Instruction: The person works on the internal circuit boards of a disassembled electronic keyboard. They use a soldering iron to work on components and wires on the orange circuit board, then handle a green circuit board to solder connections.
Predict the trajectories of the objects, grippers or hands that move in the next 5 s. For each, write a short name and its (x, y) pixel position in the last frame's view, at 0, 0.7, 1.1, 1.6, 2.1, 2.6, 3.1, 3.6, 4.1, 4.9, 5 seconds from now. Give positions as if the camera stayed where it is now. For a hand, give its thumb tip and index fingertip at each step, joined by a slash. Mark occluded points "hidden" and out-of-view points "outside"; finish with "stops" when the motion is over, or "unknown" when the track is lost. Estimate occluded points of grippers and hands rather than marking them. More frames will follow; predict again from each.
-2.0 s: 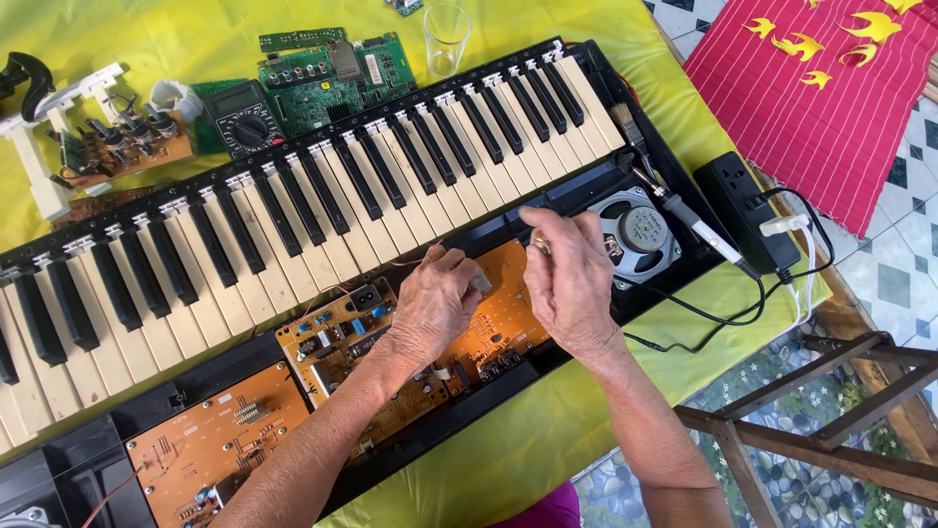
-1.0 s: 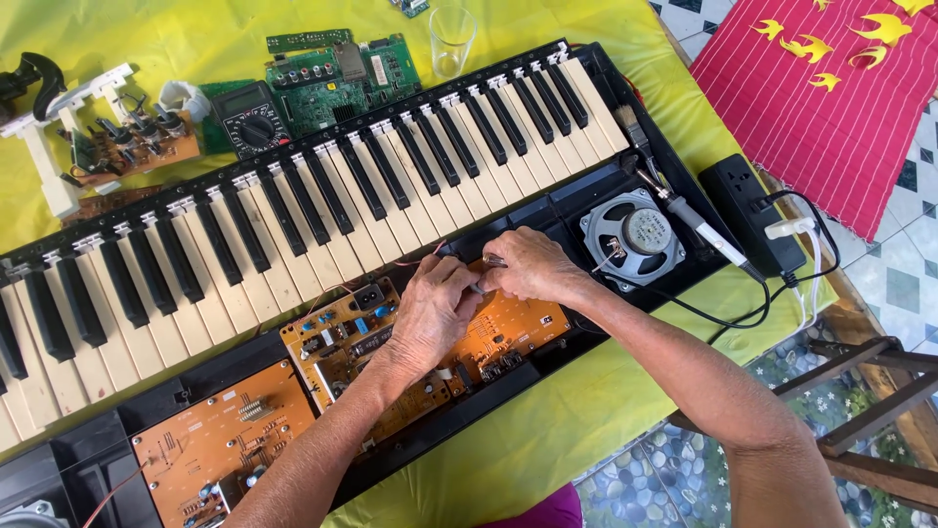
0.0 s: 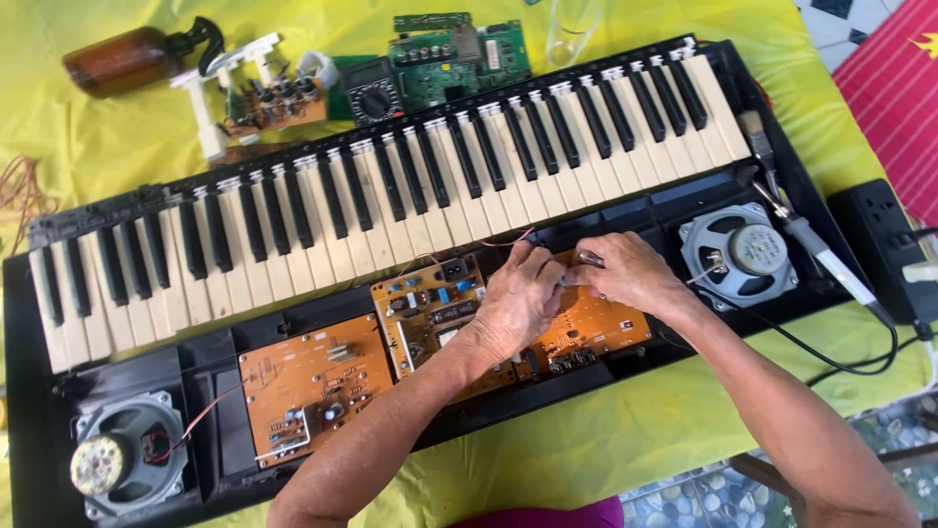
clear-handled screwdriver: (586, 258) (600, 284) (573, 294) (569, 300) (546, 295) (561, 305) (554, 308) (546, 311) (548, 315) (562, 333) (566, 340)
left hand: (563, 288)/(559, 278) (528, 301)/(534, 291) (520, 314)/(526, 313) (528, 314)/(530, 320) (542, 315)/(530, 323) (550, 316)/(529, 324) (557, 325)/(530, 325) (544, 317)/(527, 318) (544, 324)/(528, 321) (482, 324)/(457, 276) (480, 331)/(457, 275)
right hand: (572, 275)/(573, 273) (571, 297)/(566, 292) (550, 303)/(549, 298) (542, 311)/(542, 304) (530, 313)/(529, 282) (527, 311)/(545, 291) (570, 303)/(547, 326) (547, 321)/(509, 308) (507, 320)/(523, 302) (549, 338)/(546, 321) (554, 342)/(549, 327)

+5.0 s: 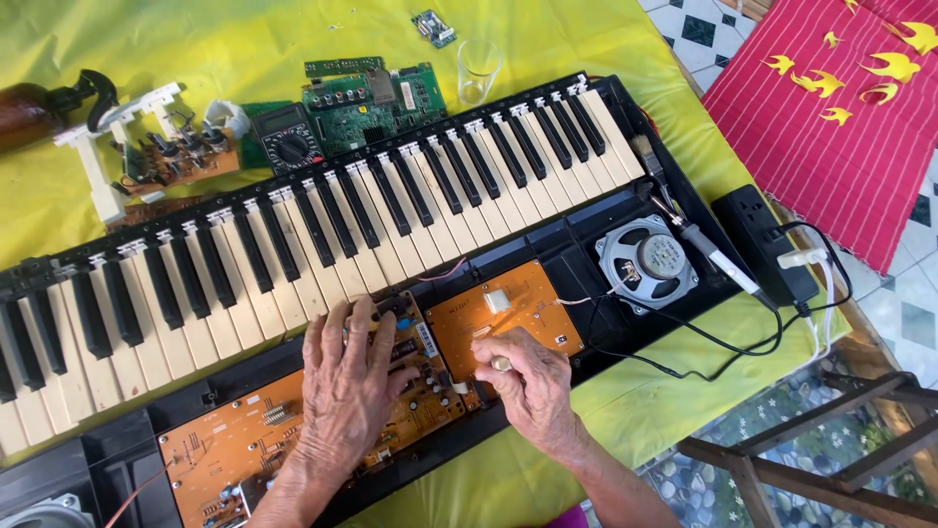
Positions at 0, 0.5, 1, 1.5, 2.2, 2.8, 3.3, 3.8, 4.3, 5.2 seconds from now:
clear-handled screwdriver: (498, 364) (533, 341) (611, 320) (684, 361) (620, 301) stops
white and grey soldering iron: (711, 251) (711, 251) (711, 251) (711, 251) (711, 251) (719, 250) (757, 285) (475, 440) (368, 445) (440, 367)
left hand: (417, 366)/(386, 313) (425, 376)/(381, 316) (421, 374)/(383, 317) (413, 367)/(385, 319) (403, 358)/(385, 319) (397, 353)/(387, 323) (392, 347)/(387, 330) (418, 431)/(431, 408) (306, 456)/(347, 427) (376, 363)/(349, 322)
right hand: (484, 369)/(479, 354) (529, 338)/(525, 326) (618, 340)/(624, 330) (717, 370)/(728, 365) (623, 339)/(616, 315) (727, 272)/(746, 251) (779, 319)/(780, 303) (514, 455)/(501, 433) outside/(461, 517) (380, 357)/(382, 339)

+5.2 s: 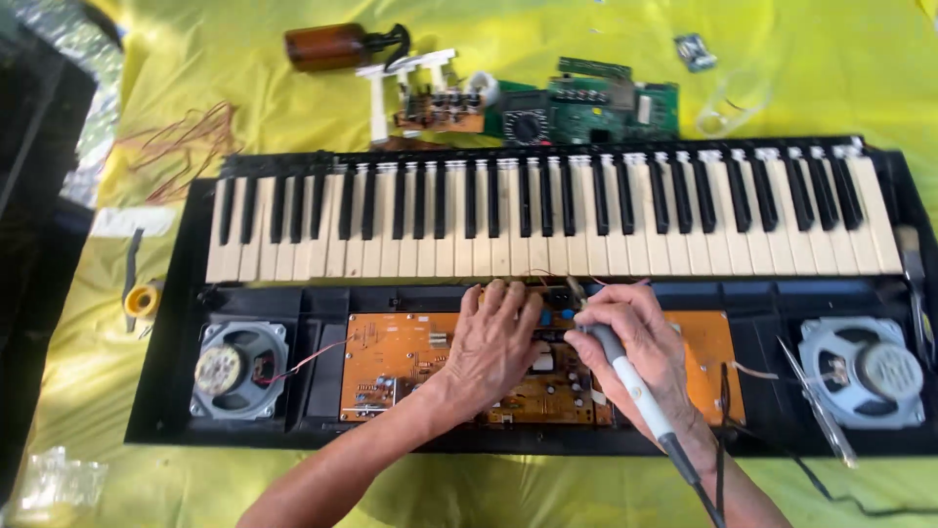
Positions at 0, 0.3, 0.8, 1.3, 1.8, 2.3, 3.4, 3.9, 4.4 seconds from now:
white and grey soldering iron: (621, 367) (582, 327) (589, 340) (587, 326) (608, 319) (618, 316) (636, 332) (643, 331) (655, 353)
orange power circuit board with green underside: (539, 359) (534, 363) (531, 365) (529, 363) (539, 360) (548, 359) (539, 362) (536, 341) (586, 359)
left hand: (542, 341)/(536, 296) (542, 343)/(525, 309) (531, 328)/(525, 313) (531, 322)/(526, 313) (534, 317)/(534, 299) (538, 322)/(540, 302) (477, 330)/(471, 323) (462, 291)/(476, 290) (558, 274)/(573, 279)
right hand: (573, 333)/(582, 319) (541, 296)/(546, 287) (548, 306)/(555, 295) (554, 289)/(558, 280) (574, 279)/(577, 272) (587, 277)/(590, 273) (596, 295)/(594, 290) (604, 296)/(597, 274) (626, 363)/(600, 282)

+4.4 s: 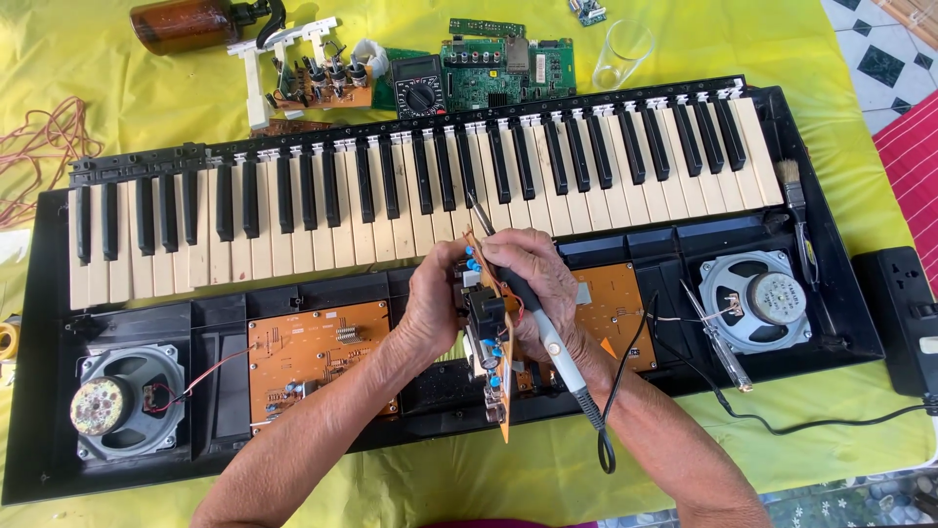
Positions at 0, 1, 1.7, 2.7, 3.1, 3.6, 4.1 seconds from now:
white and grey soldering iron: (539, 318) (528, 325) (521, 326) (541, 313) (545, 315) (529, 302) (522, 283)
orange power circuit board with green underside: (490, 330) (462, 360) (452, 352) (426, 337) (408, 322) (360, 313) (365, 355)
left hand: (461, 244)/(480, 247) (506, 303)/(500, 254) (428, 409)/(437, 303) (363, 300)/(372, 293) (322, 295)/(372, 283) (256, 337)/(298, 295) (300, 411)/(346, 315)
right hand: (509, 333)/(486, 248) (495, 325)/(475, 268) (486, 317)/(469, 270) (502, 301)/(505, 279) (505, 298)/(508, 282) (485, 277)/(498, 263) (475, 266)/(490, 244)

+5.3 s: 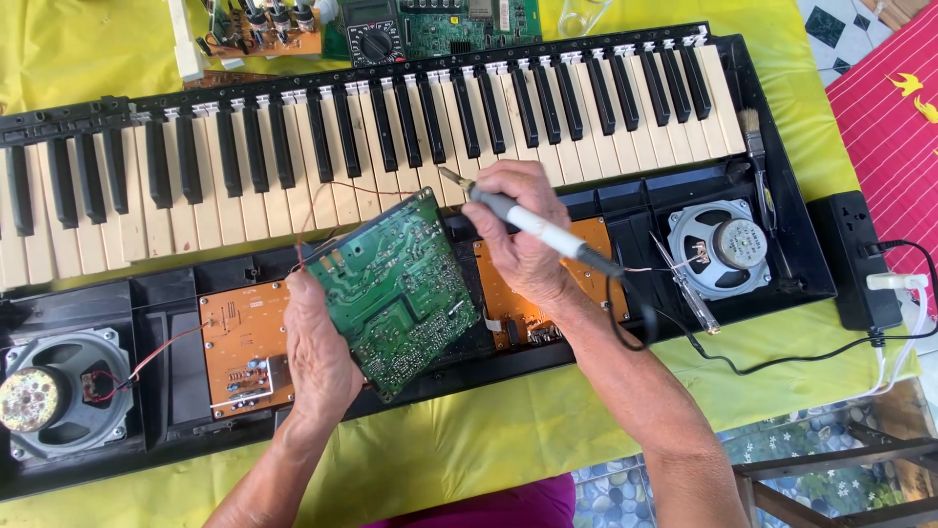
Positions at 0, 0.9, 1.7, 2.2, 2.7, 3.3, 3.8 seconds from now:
white and grey soldering iron: (520, 219) (498, 201) (503, 193) (502, 187) (518, 206) (536, 195) (531, 193)
orange power circuit board with green underside: (393, 293) (419, 297) stops
left hand: (306, 291)/(314, 268) (337, 217)/(382, 219) (335, 217)/(402, 233) (339, 230)/(402, 243) (347, 229)/(394, 242) (367, 239)/(397, 254) (368, 245)/(383, 241)
right hand: (469, 196)/(483, 185) (443, 206)/(448, 208) (450, 197)/(455, 205) (442, 197)/(452, 199) (467, 198)/(463, 223) (480, 181)/(477, 215) (475, 179)/(468, 214)

